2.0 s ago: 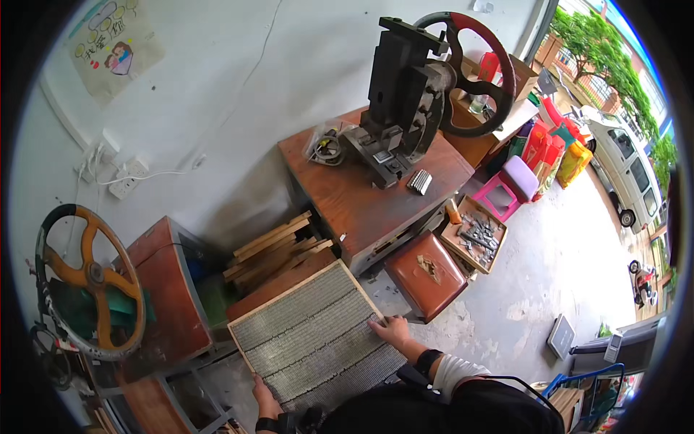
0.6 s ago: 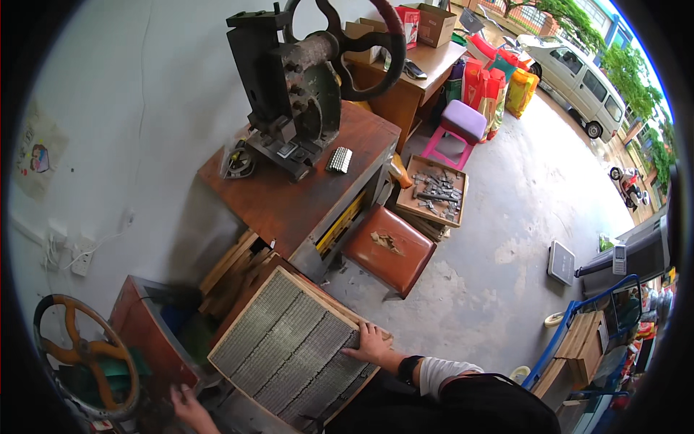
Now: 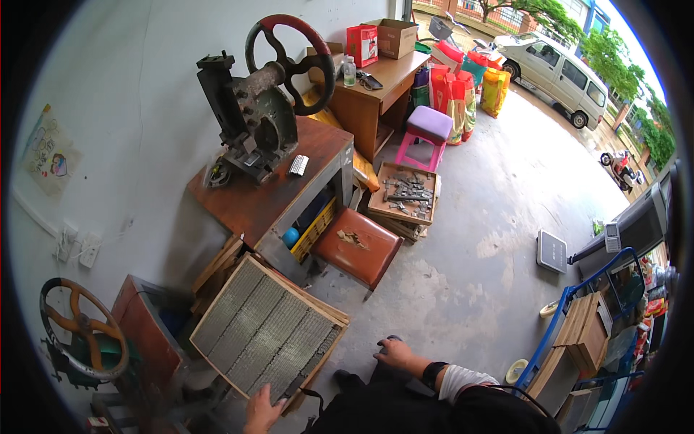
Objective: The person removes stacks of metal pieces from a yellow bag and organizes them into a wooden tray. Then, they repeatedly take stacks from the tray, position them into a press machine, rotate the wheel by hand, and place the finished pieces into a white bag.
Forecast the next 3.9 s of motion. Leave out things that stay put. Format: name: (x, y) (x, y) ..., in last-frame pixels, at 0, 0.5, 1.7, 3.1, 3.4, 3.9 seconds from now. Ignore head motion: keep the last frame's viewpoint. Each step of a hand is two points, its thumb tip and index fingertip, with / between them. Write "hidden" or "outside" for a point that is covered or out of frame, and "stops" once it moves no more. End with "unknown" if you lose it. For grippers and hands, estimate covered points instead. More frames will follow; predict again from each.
brown padded stool: (357, 246) (357, 246) (356, 244) (374, 250) (374, 204) (374, 204)
left hand: (286, 402)/(265, 384) (416, 322)/(396, 303) (367, 309)/(373, 316) (399, 324)/(405, 329) (428, 337)/(419, 334) (427, 336)/(426, 339)
right hand: (374, 356)/(379, 342) (474, 306)/(476, 300) (403, 247)/(404, 248) (435, 264)/(435, 260) (479, 269)/(477, 267) (483, 259)/(482, 263)

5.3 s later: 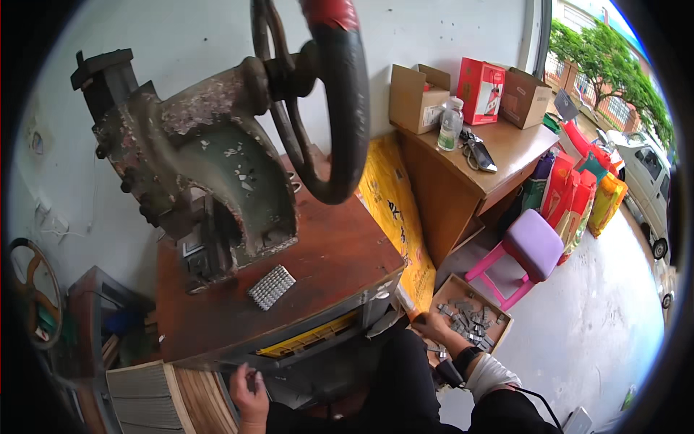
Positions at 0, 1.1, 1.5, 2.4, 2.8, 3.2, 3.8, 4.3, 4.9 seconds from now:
yellow woven bag with white lining: (399, 217) (547, 229) (486, 198) (296, 378) (279, 383) (285, 394) (309, 391) (305, 388) (312, 393)
left hand: (261, 380)/(251, 369) (345, 370)/(343, 356) (383, 308)/(373, 278) (247, 389)/(238, 379) (270, 385)/(233, 378) (281, 408)/(279, 385) (299, 392)/(287, 386) (289, 387)/(286, 381) (302, 398)/(298, 397)
right hand: (413, 329)/(417, 325) (588, 307)/(589, 294) (626, 314)/(640, 278) (372, 355)/(370, 333) (317, 409)/(283, 391) (301, 392)/(270, 403) (284, 393)/(283, 387) (341, 374)/(334, 356) (323, 366)/(317, 353)

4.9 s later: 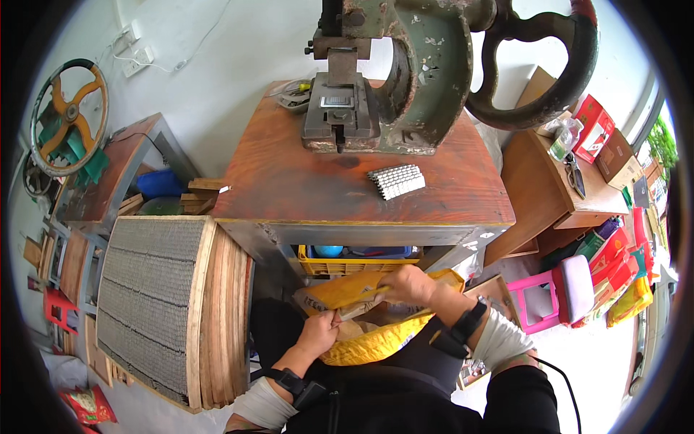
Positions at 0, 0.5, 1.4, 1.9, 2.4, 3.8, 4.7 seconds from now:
yellow woven bag with white lining: (371, 317) (374, 299) (365, 305) (333, 306) (340, 314) (350, 320) (360, 309)
left hand: (337, 323)/(334, 320) (315, 299)/(322, 293) (318, 331)/(325, 321) (360, 332)/(350, 325) (352, 316)/(354, 317) (317, 366)/(307, 353) (283, 322)/(291, 308)
right hand: (383, 295)/(380, 280) (383, 305)/(383, 289) (414, 301)/(426, 274) (382, 285)/(380, 287) (385, 334)/(375, 336) (362, 278)/(371, 271) (422, 328)/(425, 312)

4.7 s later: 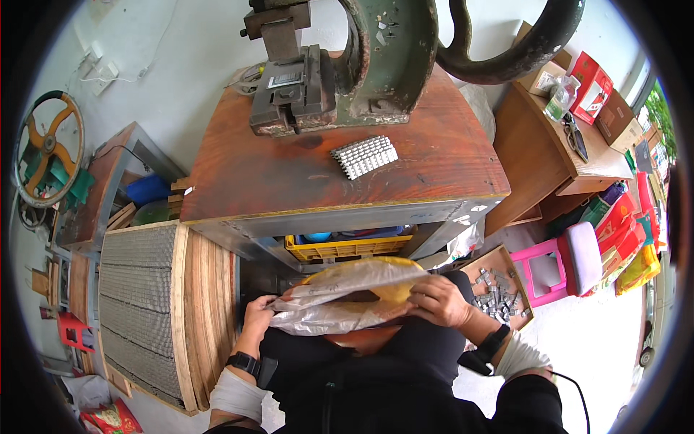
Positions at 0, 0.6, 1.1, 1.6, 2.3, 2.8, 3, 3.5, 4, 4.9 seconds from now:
yellow woven bag with white lining: (349, 296) (324, 276) (344, 280) (327, 287) (343, 281) (347, 290) (346, 286) (339, 274) (349, 272) (338, 278)
stack of metal pieces: (364, 156) (364, 156) (364, 156) (364, 156) (364, 156) (364, 156) (364, 156) (364, 156) (364, 162) (367, 258)
left hand: (275, 315)/(281, 300) (338, 293)/(330, 288) (397, 272)/(390, 262) (358, 260)/(358, 257) (348, 289)/(345, 274) (321, 323)/(331, 302) (323, 306)/(331, 292) (323, 274)/(312, 262) (353, 173)/(339, 154) (331, 308)/(334, 302)
right hand: (415, 314)/(417, 296) (379, 269)/(370, 271) (404, 262)/(406, 257) (400, 264)/(407, 265) (387, 328)/(379, 320) (363, 288)/(359, 281) (369, 273)/(363, 263) (365, 291)/(350, 274) (383, 182)/(370, 142) (364, 279)/(360, 247)

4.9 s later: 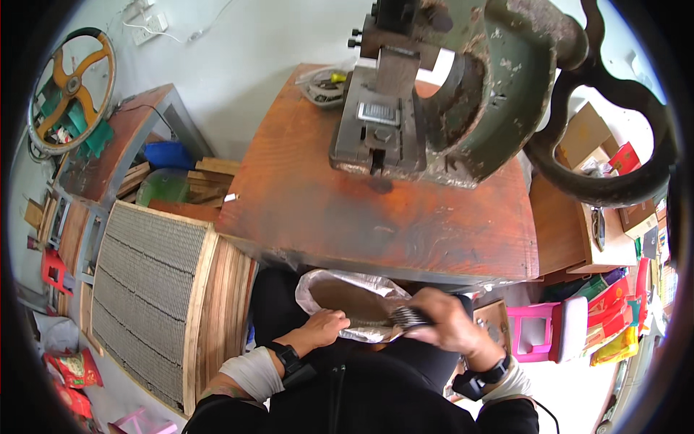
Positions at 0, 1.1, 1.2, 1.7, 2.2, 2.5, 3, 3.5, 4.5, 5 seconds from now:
yellow woven bag with white lining: (352, 304) (322, 369) stops
stack of metal pieces: hidden hidden hidden hidden hidden (172, 403) (148, 277) (384, 180) (345, 231) (345, 231)
left hand: (339, 332)/(343, 326) (105, 343)/(95, 339) (120, 334)/(110, 327) (119, 331)/(109, 324) (165, 394)/(146, 382) (199, 408)/(173, 393) (198, 399)/(183, 389) stops
right hand: (400, 332)/(402, 301) (371, 321)/(368, 307) (353, 327)/(346, 309) (205, 407)/(191, 404) (203, 400)/(197, 400) (199, 397)/(188, 397) (173, 276)/(168, 247) (386, 189)/(381, 167) (189, 371)/(181, 373) (199, 380)/(187, 380)

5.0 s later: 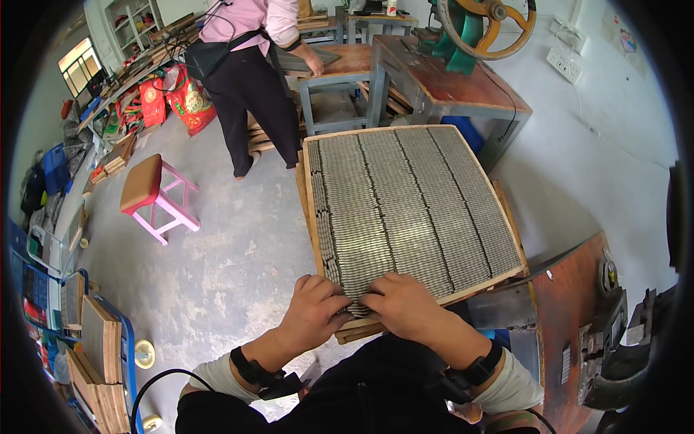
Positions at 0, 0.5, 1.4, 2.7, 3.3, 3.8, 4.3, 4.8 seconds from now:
stack of metal pieces: (356, 306) (341, 304) (340, 305) (349, 299) (338, 297) (371, 301) (370, 287) (552, 365)
left hand: (344, 316)/(348, 303) (323, 306)/(331, 294) (338, 315)/(342, 296) (338, 314)/(341, 306) (336, 316)/(337, 306) (361, 316)/(353, 298) (377, 304)/(378, 283) (545, 369)/(552, 354)
right hand: (375, 315)/(368, 302) (358, 314)/(352, 305) (361, 313)/(359, 306) (365, 318)/(357, 304) (359, 312)/(359, 307) (378, 312)/(372, 284) (391, 312)/(400, 286) (541, 378)/(558, 364)

